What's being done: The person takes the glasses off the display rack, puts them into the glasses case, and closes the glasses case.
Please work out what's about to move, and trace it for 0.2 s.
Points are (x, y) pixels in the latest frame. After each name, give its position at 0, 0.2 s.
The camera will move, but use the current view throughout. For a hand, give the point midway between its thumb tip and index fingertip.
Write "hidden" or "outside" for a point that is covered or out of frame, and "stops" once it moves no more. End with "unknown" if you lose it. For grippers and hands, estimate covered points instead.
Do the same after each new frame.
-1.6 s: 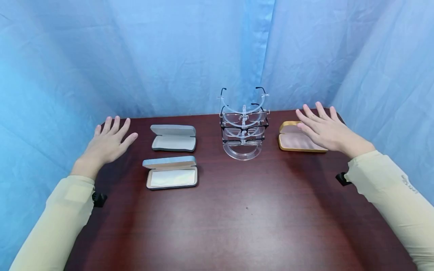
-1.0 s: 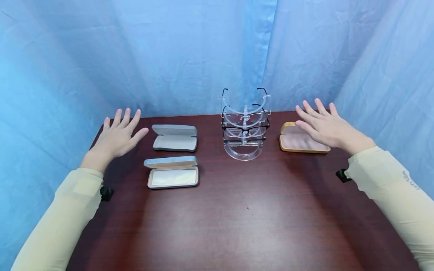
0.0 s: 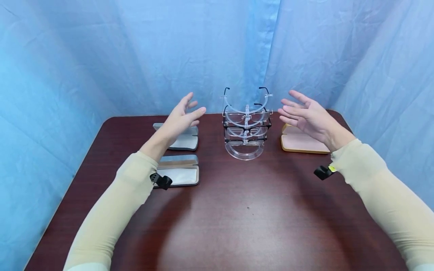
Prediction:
left hand: (203, 100) (211, 105)

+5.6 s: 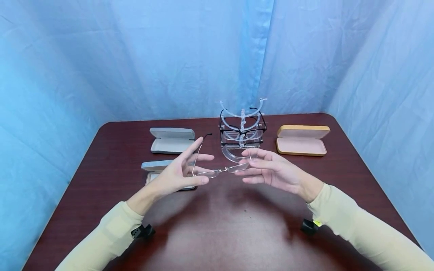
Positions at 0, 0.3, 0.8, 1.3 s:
silver wire-frame glasses: (223, 170) (222, 168) (223, 164) (226, 161)
right hand: (249, 159) (249, 157) (248, 153) (252, 144)

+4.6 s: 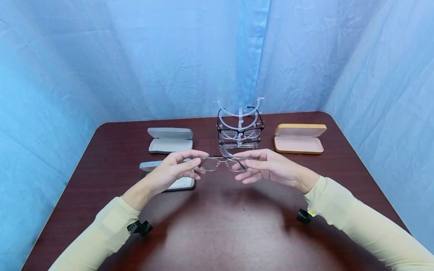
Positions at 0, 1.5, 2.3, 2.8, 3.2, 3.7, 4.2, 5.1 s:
silver wire-frame glasses: (222, 161) (206, 168) (175, 174) (172, 177) stops
left hand: (208, 158) (191, 168) (164, 174) (158, 173) (155, 174) (150, 172) (149, 173) (143, 168)
right hand: (241, 160) (226, 166) (199, 168) (195, 172) (194, 174) (193, 173) (194, 172) (200, 162)

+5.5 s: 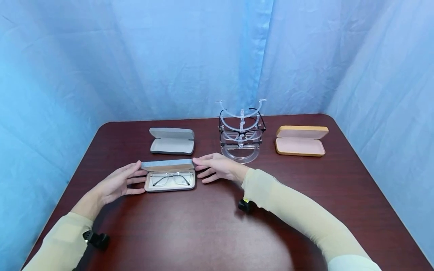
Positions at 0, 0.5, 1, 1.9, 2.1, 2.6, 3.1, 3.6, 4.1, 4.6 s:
left hand: (147, 162) (150, 165) (150, 166) (151, 166) (152, 167) (151, 168) (151, 169) (154, 177) (154, 176) (149, 166)
right hand: (197, 160) (194, 162) (192, 164) (192, 165) (193, 166) (194, 168) (194, 169) (194, 173) (194, 173) (204, 165)

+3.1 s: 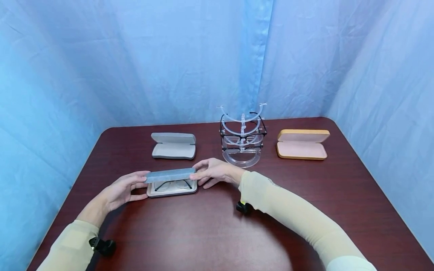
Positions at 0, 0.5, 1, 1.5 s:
right hand: (196, 173) (196, 177) (196, 177) (206, 169)

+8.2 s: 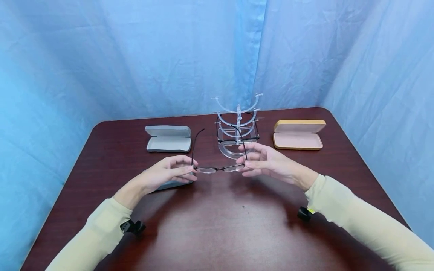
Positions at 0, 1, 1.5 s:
left hand: (199, 167) (196, 157) (194, 152)
right hand: (245, 156) (241, 148) (242, 147)

